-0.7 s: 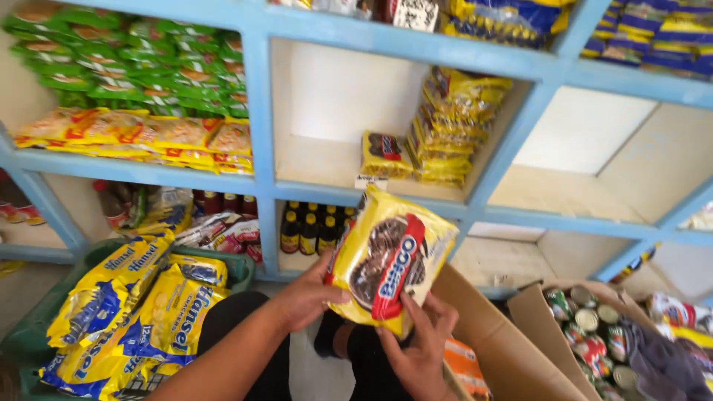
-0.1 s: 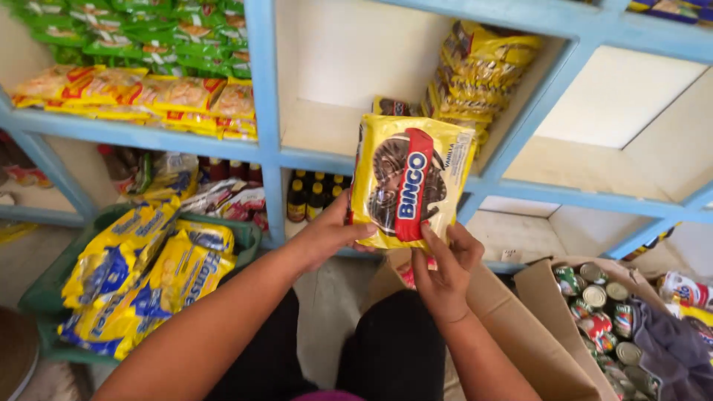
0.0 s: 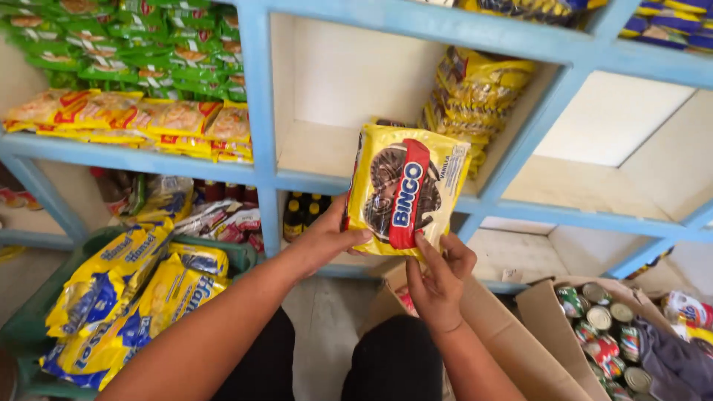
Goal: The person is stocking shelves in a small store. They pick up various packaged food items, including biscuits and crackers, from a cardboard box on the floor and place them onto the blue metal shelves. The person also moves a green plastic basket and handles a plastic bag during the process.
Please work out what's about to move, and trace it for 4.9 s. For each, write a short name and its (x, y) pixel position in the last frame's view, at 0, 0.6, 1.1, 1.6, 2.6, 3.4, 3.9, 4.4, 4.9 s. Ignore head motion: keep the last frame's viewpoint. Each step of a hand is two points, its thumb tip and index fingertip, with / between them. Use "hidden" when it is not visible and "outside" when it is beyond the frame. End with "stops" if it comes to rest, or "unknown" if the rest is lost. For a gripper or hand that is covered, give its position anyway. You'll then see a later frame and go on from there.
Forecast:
yellow Bingo vanilla cookie pack: (405, 190) (386, 114) (394, 129) (398, 132) hidden hidden hidden hidden hidden
open cardboard box of snack packs: (468, 334) (468, 334) (468, 334) (468, 334) (477, 354) outside outside stops
orange Bingo cookie pack: (463, 361) (463, 361) (463, 361) (463, 361) (463, 361) (463, 361) (463, 361) outside outside
left hand: (370, 231)/(365, 188) (377, 147)/(370, 134) (382, 148)/(373, 149) (381, 153)/(375, 140) (327, 205)/(335, 203) (327, 262)/(336, 260) (319, 270)/(327, 272) (286, 280)/(292, 283) (349, 269)/(355, 267)
right hand: (412, 253)/(420, 233) (406, 155)/(404, 136) (416, 154)/(415, 144) (421, 160)/(418, 148) (520, 343)/(539, 352) outside (558, 387)/(570, 394) outside/(463, 392) outside/(568, 389)

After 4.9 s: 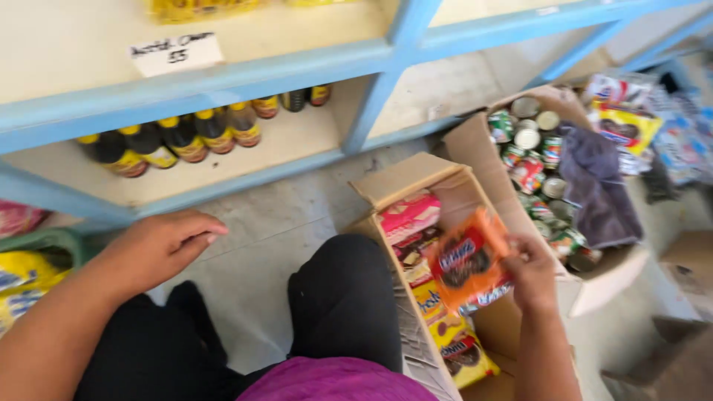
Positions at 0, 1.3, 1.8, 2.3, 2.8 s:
orange Bingo cookie pack: (470, 261) (384, 222) (423, 237) stops
left hand: (210, 243)/(222, 230) (226, 289)/(252, 239) (217, 264)/(237, 243) (192, 260)/(208, 239) (219, 248)/(232, 226)
right hand: (500, 260)/(503, 239) (447, 247)/(439, 216) (451, 232)/(452, 213) (432, 299)/(446, 290) (454, 317)/(461, 300)

